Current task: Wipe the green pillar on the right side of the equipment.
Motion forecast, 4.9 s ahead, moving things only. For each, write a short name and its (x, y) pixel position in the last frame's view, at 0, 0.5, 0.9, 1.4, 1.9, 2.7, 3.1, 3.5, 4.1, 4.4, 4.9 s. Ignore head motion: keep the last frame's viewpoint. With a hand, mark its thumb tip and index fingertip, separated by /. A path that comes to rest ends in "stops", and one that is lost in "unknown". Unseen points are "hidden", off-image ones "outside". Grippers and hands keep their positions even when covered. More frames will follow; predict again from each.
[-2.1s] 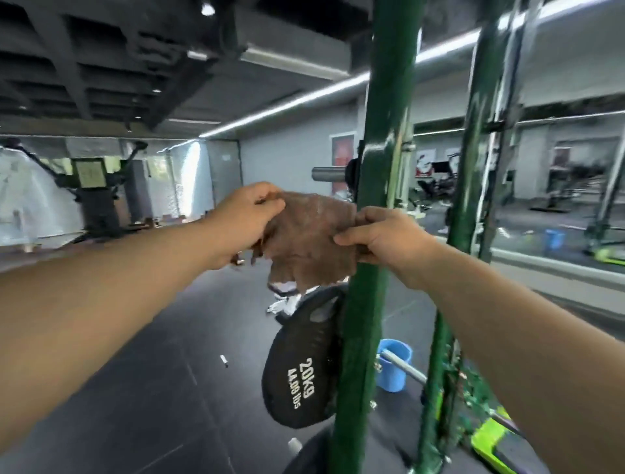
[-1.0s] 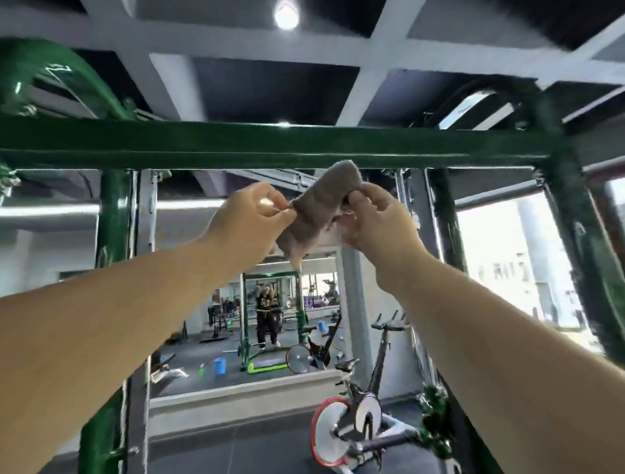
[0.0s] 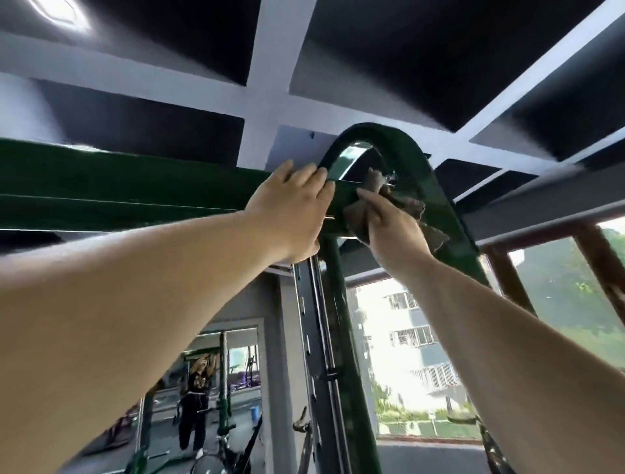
brown cleaning cloth: (386, 207) (378, 200) (361, 190) (374, 180) (392, 218) (297, 197) (282, 198) (277, 193) (223, 200) (104, 195) outside
left hand: (322, 232)/(335, 171) (307, 221)/(327, 170) (308, 231)/(321, 173) (284, 240)/(297, 189) (289, 234)/(298, 187) (226, 220)/(236, 206) (140, 189)/(151, 180) (68, 210)/(83, 199) outside outside outside
right hand: (374, 207)/(356, 185) (365, 201)/(363, 169) (366, 186)/(353, 167) (380, 173)/(370, 192) (369, 240)/(360, 192) (284, 202)/(276, 173) (263, 197)/(257, 166) (245, 188)/(244, 160) (204, 203)/(200, 169) (48, 201)/(53, 153) outside

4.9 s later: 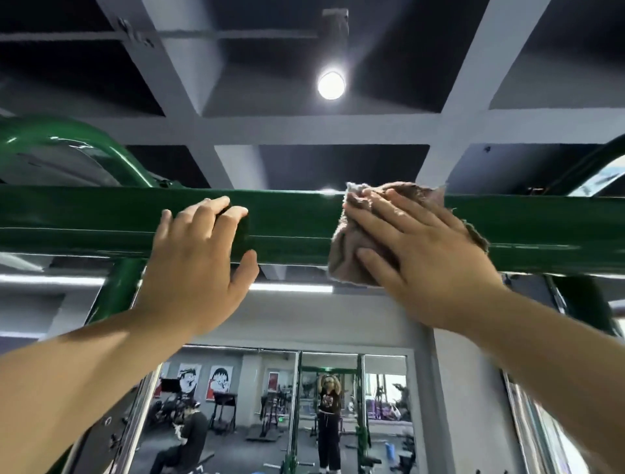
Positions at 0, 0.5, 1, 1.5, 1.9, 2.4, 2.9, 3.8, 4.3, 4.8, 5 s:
brown cleaning cloth: (391, 233) (390, 203) (480, 240) (403, 227) (234, 225) (282, 238) (309, 209) (393, 229) (352, 228) (280, 212) (264, 224)
left hand: (250, 254)/(237, 222) (243, 258)/(232, 217) (250, 257)/(231, 218) (212, 202)/(214, 180) (170, 211)/(202, 180) (271, 185)/(256, 195) (328, 161)/(302, 177) (434, 273)/(403, 181) (411, 211)/(359, 192) (331, 213)/(309, 193) (293, 250)/(293, 188)
right hand: (367, 241)/(352, 197) (382, 196)/(372, 184) (438, 275)/(429, 209) (358, 254)/(374, 184) (208, 250)/(217, 181) (353, 197)/(342, 179) (383, 188)/(365, 183) (459, 183)/(439, 186) (460, 184)/(440, 187) (402, 194)/(382, 189) (334, 183)/(322, 185)

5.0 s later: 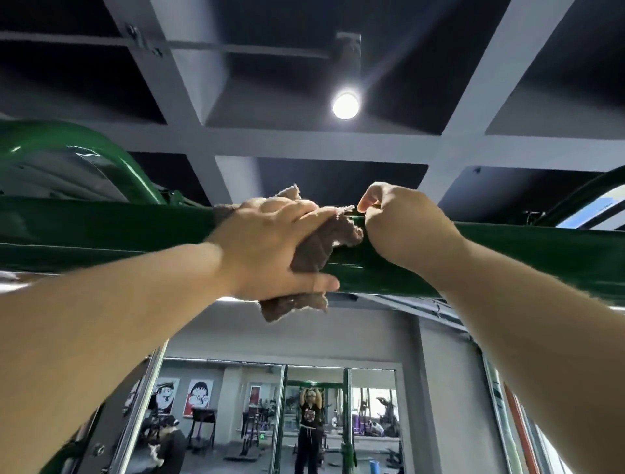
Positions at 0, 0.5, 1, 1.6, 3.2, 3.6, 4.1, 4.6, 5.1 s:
brown cleaning cloth: (305, 249) (214, 221) (183, 245) (181, 229) outside (19, 243) outside (21, 211) (98, 244)
left hand: (341, 279)/(330, 212) (212, 196)/(231, 182) (185, 259)/(210, 217) (190, 204)/(191, 207) (10, 286)/outside (34, 280)/(66, 198) outside (35, 186)/(40, 206) (95, 276)/(135, 197)
right hand: (374, 210)/(359, 209) (297, 213)/(296, 210) (298, 210)/(298, 209) (295, 215)/(288, 207) (86, 190)/(81, 207) (89, 183)/(87, 197) (97, 190)/(77, 197) (155, 193)/(155, 203) (247, 198)/(250, 212)

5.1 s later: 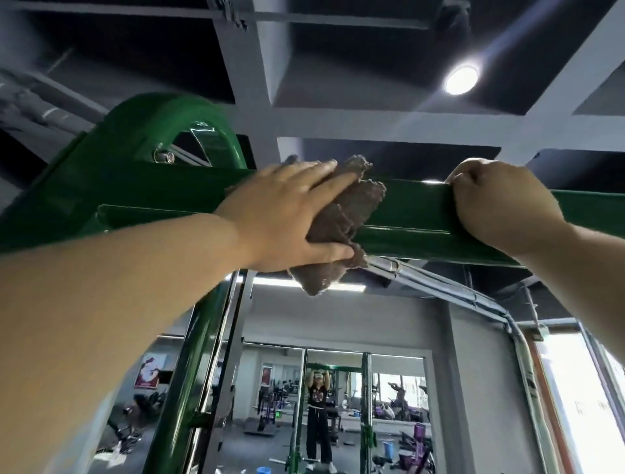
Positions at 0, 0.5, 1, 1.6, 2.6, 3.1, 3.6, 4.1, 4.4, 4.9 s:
brown cleaning cloth: (327, 220) (270, 209) (491, 214) outside outside outside outside outside outside outside
left hand: (349, 252)/(350, 170) (306, 186)/(282, 179) (540, 186)/(482, 183) outside (569, 444)/(561, 435) outside outside outside outside outside
right hand: (470, 172)/(451, 189) (449, 175)/(431, 180) outside/(603, 185) outside outside outside outside outside outside outside

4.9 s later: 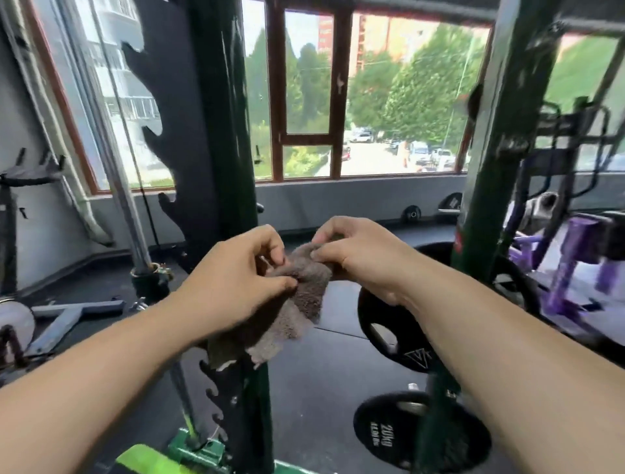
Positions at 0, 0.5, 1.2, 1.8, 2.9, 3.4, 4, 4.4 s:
brown cleaning cloth: (288, 305) (384, 248) (439, 252) (536, 253) outside outside outside outside
left hand: (300, 282)/(289, 267) (393, 222)/(390, 221) (476, 231)/(463, 238) (534, 164)/(569, 179) outside outside outside outside
right hand: (317, 258)/(311, 250) (402, 228)/(406, 222) (498, 210)/(492, 196) (550, 225)/(562, 191) outside outside outside outside

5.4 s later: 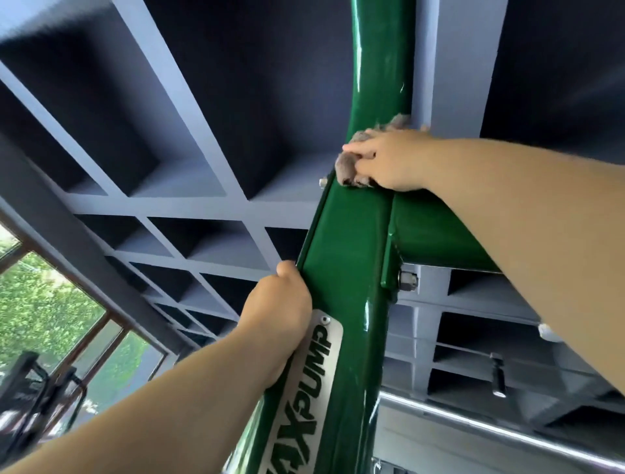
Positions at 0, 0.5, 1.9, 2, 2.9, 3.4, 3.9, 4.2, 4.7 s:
brown cleaning cloth: (366, 156) (341, 182) (362, 280) (358, 285) (357, 202) (357, 232) (370, 183) (363, 205) (319, 320)
left hand: (266, 283)/(279, 291) (264, 280)/(278, 288) (373, 296)/(363, 237) (368, 297)/(360, 237) (365, 204)/(356, 176) (361, 234)/(366, 200) (373, 190)/(371, 164) (368, 212)/(361, 181) (332, 338)/(333, 278)
right hand: (353, 159)/(338, 148) (336, 189)/(310, 169) (384, 255)/(344, 285) (377, 249)/(339, 278) (399, 244)/(374, 250) (405, 248)/(382, 246) (406, 248)/(379, 248) (407, 252)/(386, 250) (423, 321)/(408, 327)

